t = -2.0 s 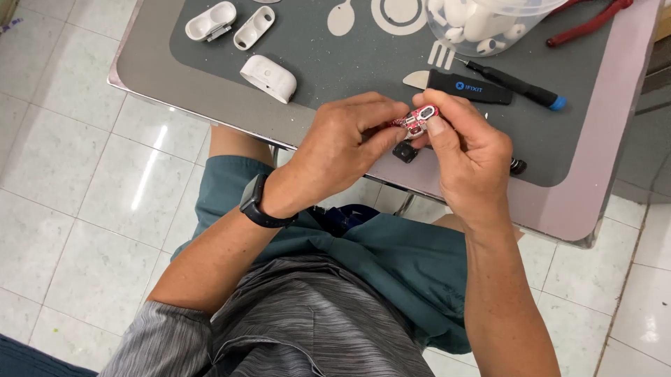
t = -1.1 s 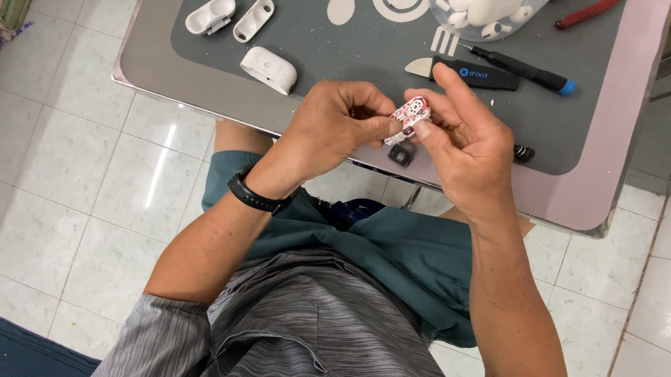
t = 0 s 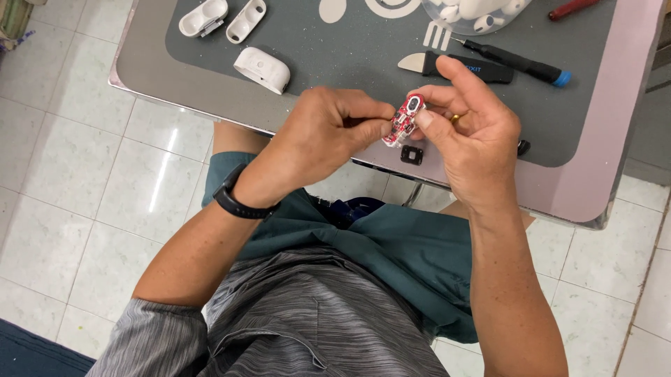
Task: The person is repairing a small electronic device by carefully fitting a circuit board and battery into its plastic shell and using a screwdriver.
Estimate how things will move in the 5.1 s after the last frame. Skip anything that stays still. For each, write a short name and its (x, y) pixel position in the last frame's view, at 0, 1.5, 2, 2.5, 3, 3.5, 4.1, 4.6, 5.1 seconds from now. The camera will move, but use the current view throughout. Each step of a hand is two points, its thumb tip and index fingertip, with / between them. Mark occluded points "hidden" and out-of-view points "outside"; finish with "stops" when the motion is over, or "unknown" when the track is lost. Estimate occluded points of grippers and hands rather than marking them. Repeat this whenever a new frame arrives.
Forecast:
red circuit board and white plastic frame assembly: (404, 121) (401, 123) (405, 126) (411, 127) (413, 126) (420, 117) (420, 119) stops
left hand: (389, 124)/(404, 125) (386, 132)/(413, 125) (396, 134)/(421, 127) (401, 136)/(420, 129) (407, 142)/(424, 113) (407, 127)/(416, 99) (407, 125)/(418, 121) (410, 129)/(419, 123) (403, 130)/(422, 126)
right hand: (420, 112)/(440, 61) (407, 125)/(426, 70) (411, 131)/(425, 81) (412, 136)/(428, 87) (422, 127)/(435, 96) (426, 113)/(439, 95) (425, 116)/(444, 81) (421, 125)/(447, 78) (420, 127)/(445, 77)

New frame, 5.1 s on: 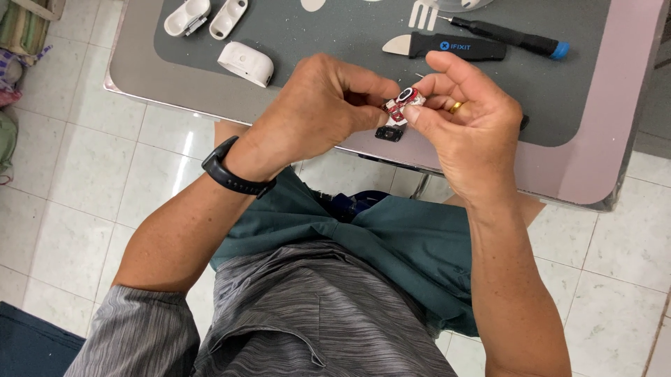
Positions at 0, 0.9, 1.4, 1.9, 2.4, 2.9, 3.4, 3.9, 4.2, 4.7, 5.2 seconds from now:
red circuit board and white plastic frame assembly: (401, 107) (398, 106) (404, 114) (409, 115) (404, 117) (404, 115) (417, 118) (434, 111) (432, 111) (432, 115) (425, 117)
left hand: (385, 115)/(405, 108) (388, 111)/(402, 113) (400, 127)/(409, 105) (404, 120)/(407, 107) (403, 122)/(410, 101) (400, 118)/(412, 116) (407, 123)/(418, 108) (400, 135)/(422, 75) (401, 136)/(419, 93) (405, 119)/(417, 103) (402, 117)/(414, 105)
right hand: (405, 110)/(426, 56) (411, 102)/(409, 86) (417, 111)/(417, 92) (414, 115)/(416, 95) (419, 113)/(420, 106) (416, 120)/(417, 109) (419, 117)/(428, 110) (449, 116)/(457, 96) (449, 119)/(458, 97) (445, 123)/(461, 92) (430, 128)/(447, 102)

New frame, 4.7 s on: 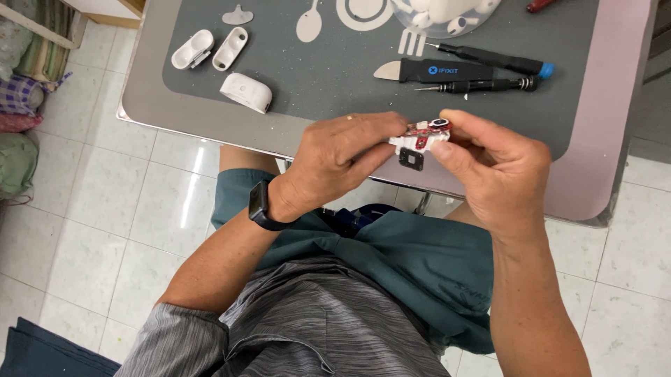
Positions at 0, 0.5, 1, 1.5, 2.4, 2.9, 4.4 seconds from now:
red circuit board and white plastic frame assembly: (420, 137) (414, 140) (413, 140) (409, 145) (410, 149) (411, 144) (411, 115)
left hand: (395, 142)/(404, 127) (392, 141)/(403, 129) (387, 145)/(404, 114) (385, 144)/(399, 127) (387, 148)/(406, 134) (388, 143)/(406, 130) (401, 124)/(406, 104)
right hand: (435, 145)/(449, 115) (420, 149)/(435, 126) (421, 146)/(437, 121) (418, 151)/(425, 122) (419, 147)/(431, 135) (419, 155)/(435, 117) (422, 123)/(420, 101)

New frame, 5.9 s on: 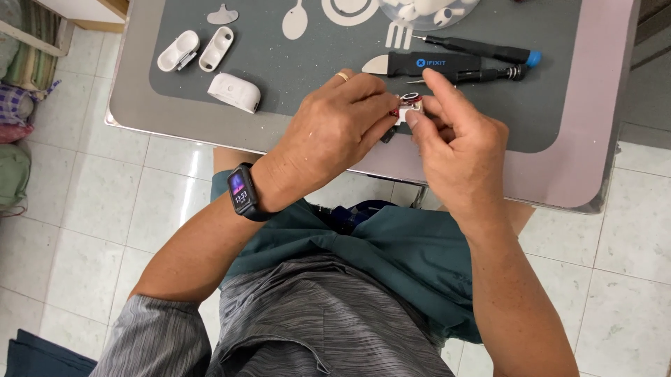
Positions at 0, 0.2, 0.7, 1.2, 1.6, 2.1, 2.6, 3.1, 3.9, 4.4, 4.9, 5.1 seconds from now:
right hand: (413, 113)/(427, 73) (410, 114)/(425, 72) (419, 102)/(413, 86) (418, 99)/(408, 99) (416, 95)/(408, 94) (418, 98)/(410, 92) (413, 98)/(412, 86) (410, 119)/(420, 87) (401, 124)/(411, 99) (404, 117)/(411, 100) (408, 115)/(412, 97) (410, 116)/(412, 96)

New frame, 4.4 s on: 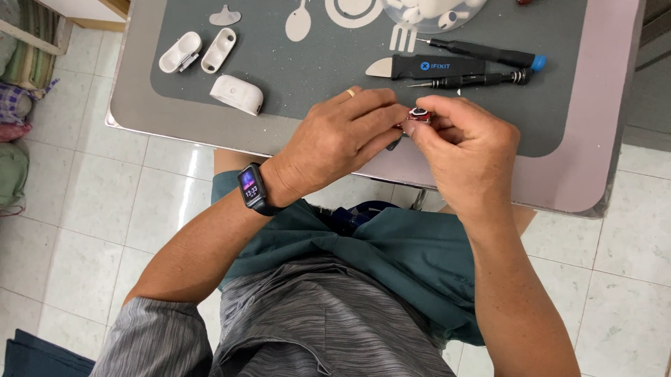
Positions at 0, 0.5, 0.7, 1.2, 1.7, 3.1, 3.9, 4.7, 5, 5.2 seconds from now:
red circuit board and white plastic frame assembly: (414, 117) (414, 116) (415, 116) (416, 118) (415, 116) (408, 116) (407, 114) (401, 122) (404, 123) (398, 123)
left hand: (398, 128)/(405, 112) (392, 125)/(403, 109) (396, 127)/(401, 110) (401, 124)/(407, 112) (400, 117)/(401, 108) (409, 111)/(404, 117) (401, 117)/(409, 100) (389, 143)/(401, 105) (380, 133)/(397, 117) (378, 130)/(395, 119)
right hand: (408, 120)/(416, 104) (412, 119)/(417, 101) (414, 120)/(417, 100) (413, 122)/(416, 104) (416, 117)/(414, 106) (415, 118)/(414, 99) (414, 121)/(421, 90) (418, 116)/(419, 123) (415, 118)/(416, 116) (415, 114)/(407, 121)

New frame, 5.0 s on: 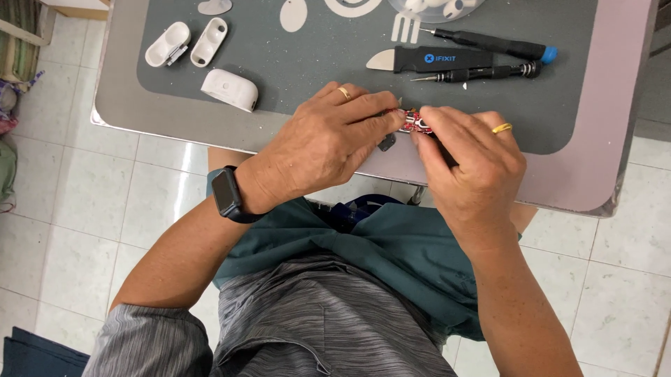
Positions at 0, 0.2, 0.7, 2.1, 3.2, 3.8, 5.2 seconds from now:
red circuit board and white plastic frame assembly: (411, 121) (405, 122) (407, 122) (417, 110) (422, 107) (417, 113) (411, 114)
left hand: (385, 132)/(404, 115) (383, 129)/(402, 118) (406, 124)/(417, 112) (405, 118)/(421, 124) (405, 89)/(381, 108) (409, 113)/(414, 105) (396, 126)/(402, 88)
right hand: (422, 115)/(424, 114) (423, 111)/(415, 119) (423, 119)/(419, 117) (423, 118)/(423, 87) (427, 114)/(425, 83) (429, 119)/(422, 87) (419, 126)/(427, 88)

